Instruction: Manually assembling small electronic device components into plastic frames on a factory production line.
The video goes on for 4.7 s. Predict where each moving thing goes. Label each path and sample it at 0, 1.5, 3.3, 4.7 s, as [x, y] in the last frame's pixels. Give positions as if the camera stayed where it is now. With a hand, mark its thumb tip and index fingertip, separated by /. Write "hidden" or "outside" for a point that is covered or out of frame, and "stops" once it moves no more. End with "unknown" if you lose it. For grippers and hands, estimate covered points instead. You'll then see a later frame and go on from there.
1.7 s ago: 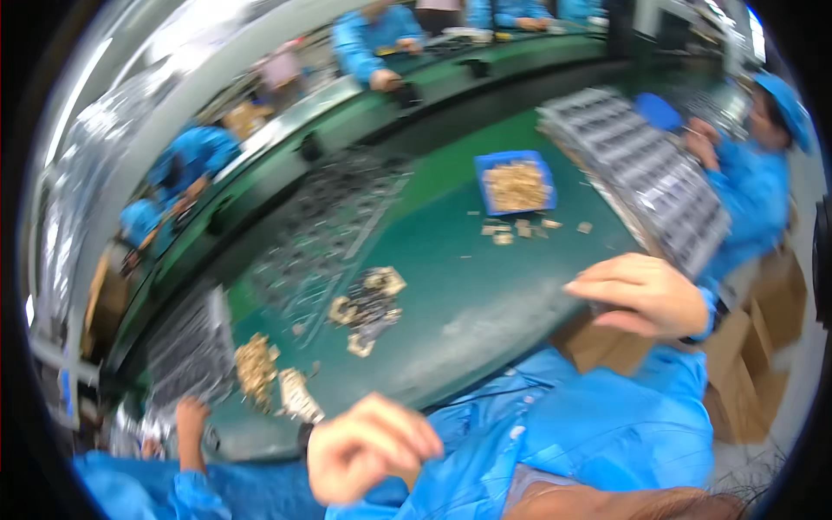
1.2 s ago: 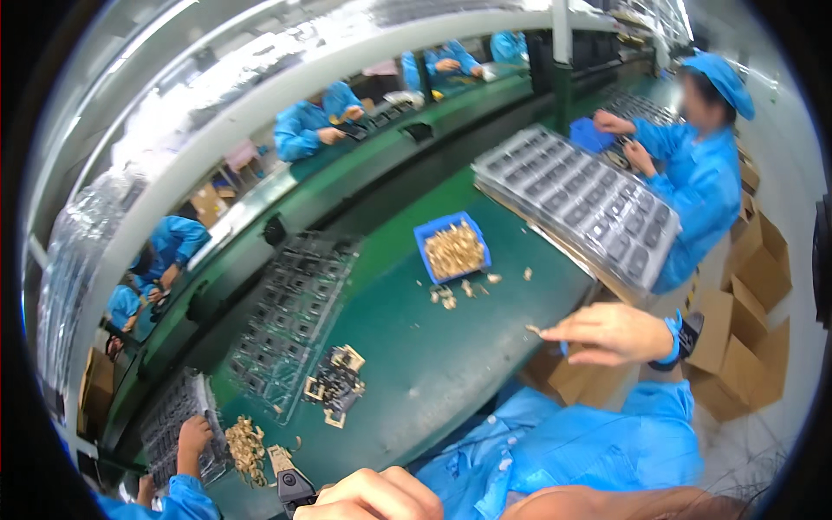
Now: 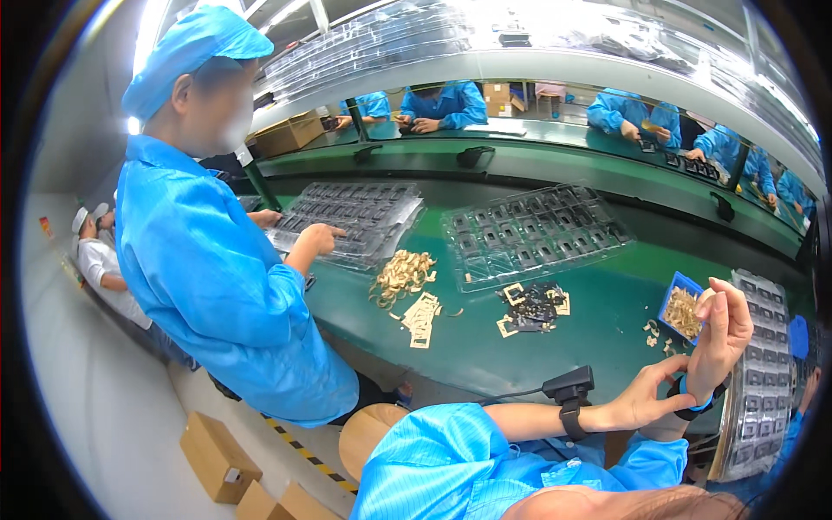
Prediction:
left hand: [690, 404]/[697, 369] [451, 342]/[431, 324] [413, 327]/[388, 315] [428, 387]/[427, 373]
right hand: [719, 295]/[709, 281] [684, 266]/[676, 256] [735, 299]/[720, 264] [693, 299]/[674, 280]

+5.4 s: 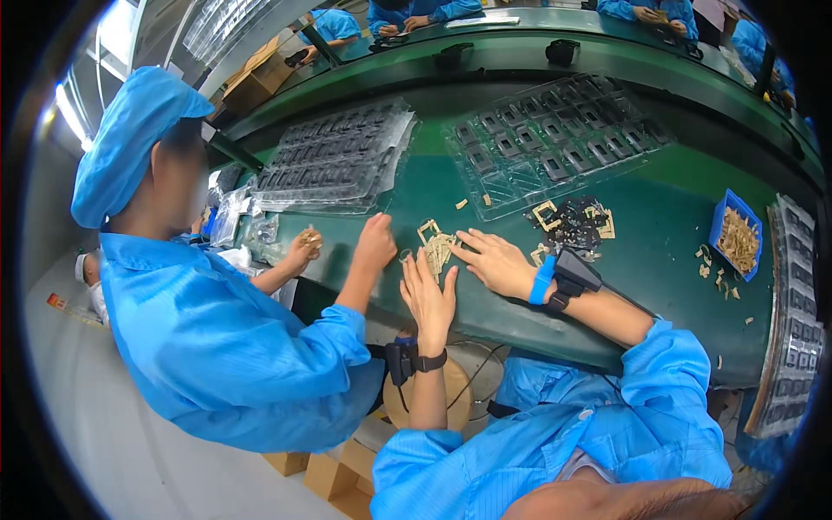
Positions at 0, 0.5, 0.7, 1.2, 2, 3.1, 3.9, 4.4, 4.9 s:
left hand: [454, 270]/[419, 250] [450, 258]/[421, 240] [461, 267]/[433, 242] [548, 294]/[531, 249] [574, 242]/[579, 235] [592, 317]/[605, 274] [640, 311]/[652, 273] [654, 304]/[663, 271] [755, 308]/[757, 297]
right hand: [471, 265]/[456, 245] [535, 317]/[516, 296] [568, 332]/[549, 313] [653, 286]/[658, 253] [639, 287]/[642, 259] [652, 279]/[653, 254] [732, 499]/[725, 492] [722, 497]/[723, 495] unknown

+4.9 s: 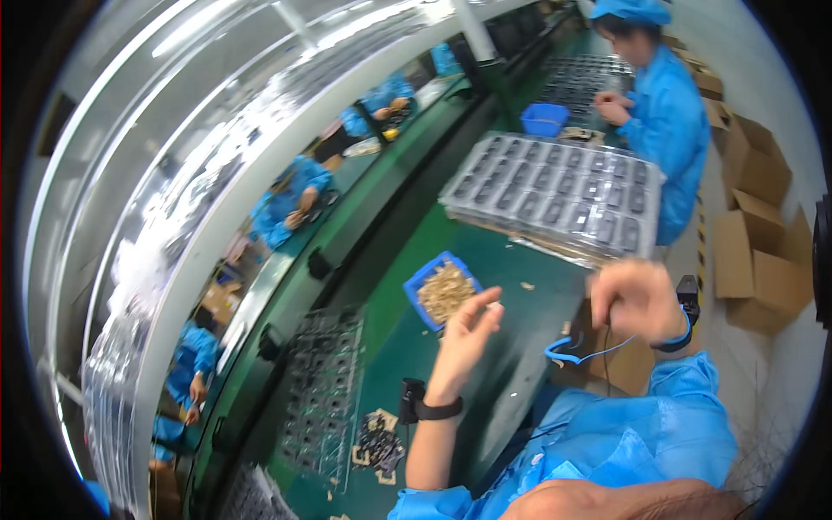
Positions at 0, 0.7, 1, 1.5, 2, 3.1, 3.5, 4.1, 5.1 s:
clear tray of black frames with white liner: [556, 190] [561, 192] [565, 194] [562, 183] [561, 177] [574, 179] [561, 194] [528, 212] [528, 212]
left hand: [499, 308]/[498, 292] [501, 210]/[496, 222] [508, 210]/[500, 222] [504, 201]/[502, 208] [501, 183]/[504, 179] [527, 176]/[512, 171] [501, 189]/[500, 188] [318, 433]/[305, 430] [313, 480]/[313, 479]
right hand: [608, 325]/[588, 289] [663, 214]/[657, 216] [658, 217]/[656, 222] [648, 199]/[646, 204] [652, 200]/[647, 199] [679, 196]/[672, 197] [671, 155]/[662, 130] [363, 297]/[357, 286] [357, 314]/[364, 305]

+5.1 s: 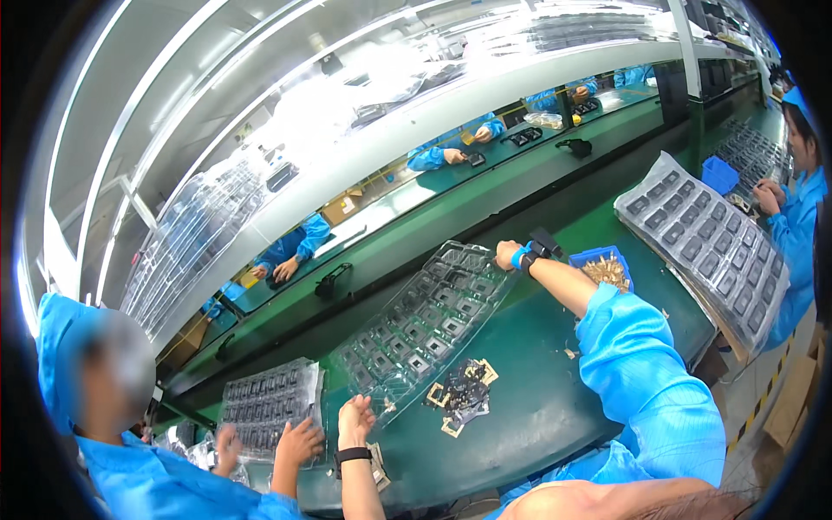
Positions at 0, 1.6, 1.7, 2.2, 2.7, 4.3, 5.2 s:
empty clear plastic tray: [426, 322] [403, 35] [363, 60] [379, 69] [394, 81] hidden hidden
clear tray of black frames with white liner: [705, 247] [705, 247] [705, 247] [705, 247] [705, 247] [713, 251] [714, 232]
left hand: [359, 395]/[358, 394] [144, 162]/[187, 149] [169, 161]/[205, 153] [221, 138]/[246, 140] [238, 140]/[266, 156] [648, 219]/[632, 235] [660, 179]/[668, 178]
right hand: [493, 263]/[502, 259] outside outside/[548, 6] [496, 18]/[508, 22] [502, 50]/[513, 45] [770, 329]/[766, 326] [788, 298]/[782, 295]

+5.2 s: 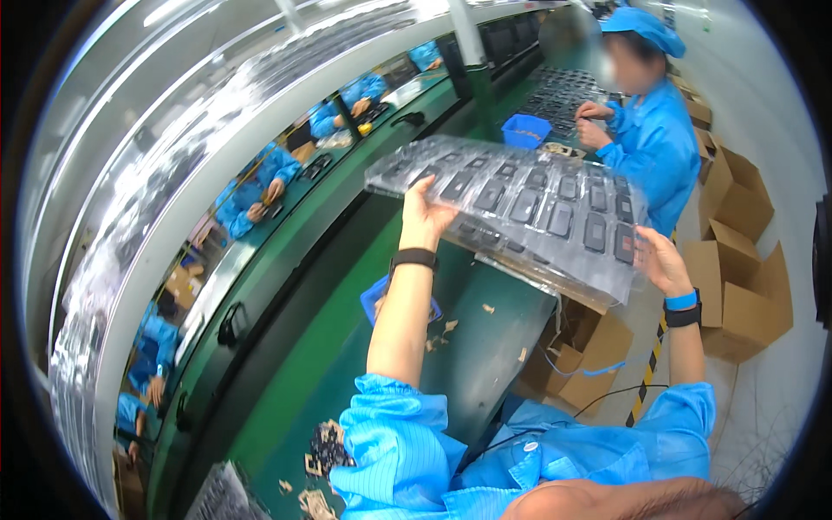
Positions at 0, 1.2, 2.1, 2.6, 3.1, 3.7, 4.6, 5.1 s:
clear tray of black frames with white liner: [520, 201] [269, 371] [306, 356] [290, 363] stops
left hand: [435, 173]/[449, 166] [224, 431]/[227, 420] [250, 433]/[254, 436] [321, 411]/[310, 394] [458, 407]/[427, 388] [471, 375]/[463, 371] [469, 391]/[455, 382] [350, 432]/[340, 425]
right hand: [644, 229]/[635, 228] [312, 341]/[319, 320] [348, 345]/[348, 314] [344, 362]/[332, 347] [387, 251]/[371, 229] [388, 251]/[377, 243] [399, 276]/[379, 259] [357, 350]/[358, 343]

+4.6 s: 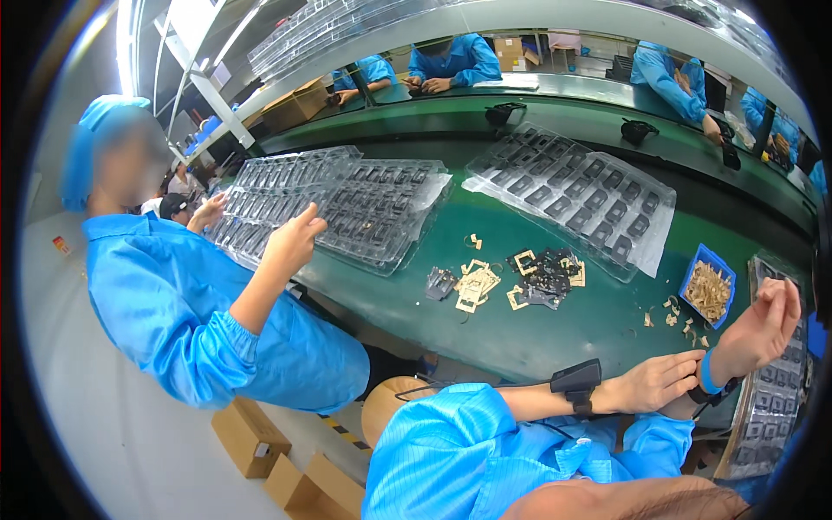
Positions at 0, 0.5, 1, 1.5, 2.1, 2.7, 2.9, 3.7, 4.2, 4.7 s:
black rounded plastic frame: hidden hidden hidden [603, 234] [572, 329] [560, 349] [552, 339] [590, 355] stops
black rounded plastic frame: hidden hidden hidden [619, 250] [611, 331] [603, 342] [599, 341] [596, 319] stops
left hand: [679, 391]/[694, 378] [584, 291]/[584, 278] [597, 242]/[594, 236] [605, 244]/[594, 242] [564, 320]/[571, 321] [555, 352]/[560, 337] [546, 338]/[551, 320] [642, 421]/[652, 407] [581, 384]/[588, 370] [558, 357]/[559, 342]
right hand: [778, 296]/[784, 273] [659, 264]/[662, 262] [607, 255]/[619, 251] [600, 262]/[622, 256] [616, 333]/[618, 320] [612, 345]/[613, 334] [605, 350]/[610, 332] [685, 308]/[680, 298] [636, 353]/[639, 349] [625, 321]/[627, 313]

